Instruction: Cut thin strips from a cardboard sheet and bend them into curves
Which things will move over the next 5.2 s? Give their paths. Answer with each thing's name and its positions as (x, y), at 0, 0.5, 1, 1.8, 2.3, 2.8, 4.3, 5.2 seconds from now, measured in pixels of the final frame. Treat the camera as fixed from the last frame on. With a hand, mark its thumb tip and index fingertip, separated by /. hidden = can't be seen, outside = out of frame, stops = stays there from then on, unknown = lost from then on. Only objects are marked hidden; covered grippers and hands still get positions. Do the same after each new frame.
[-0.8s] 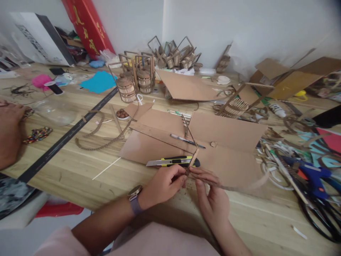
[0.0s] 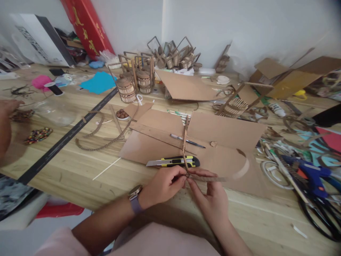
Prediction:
left hand: (185, 178)/(186, 183) (185, 182)/(188, 184) (190, 183)/(187, 190) (188, 181)/(189, 183) (183, 178)/(186, 183) (184, 174)/(183, 178) (185, 178)/(186, 181) (186, 181)/(187, 190)
right hand: (190, 178)/(194, 173) (192, 178)/(194, 176) (193, 178)/(197, 177) (193, 179)/(197, 180) (190, 178)/(191, 169) (191, 178)/(194, 179) (190, 175)/(191, 172) (194, 178)/(195, 180)

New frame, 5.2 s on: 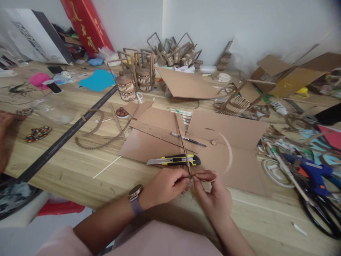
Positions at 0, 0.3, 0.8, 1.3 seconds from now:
left hand: (187, 180)/(188, 188) (191, 179)/(194, 176) (186, 180)/(191, 182) (189, 175)/(194, 178)
right hand: (195, 177)/(196, 179) (193, 178)/(194, 179) (196, 177)/(197, 179) (191, 177)/(189, 175)

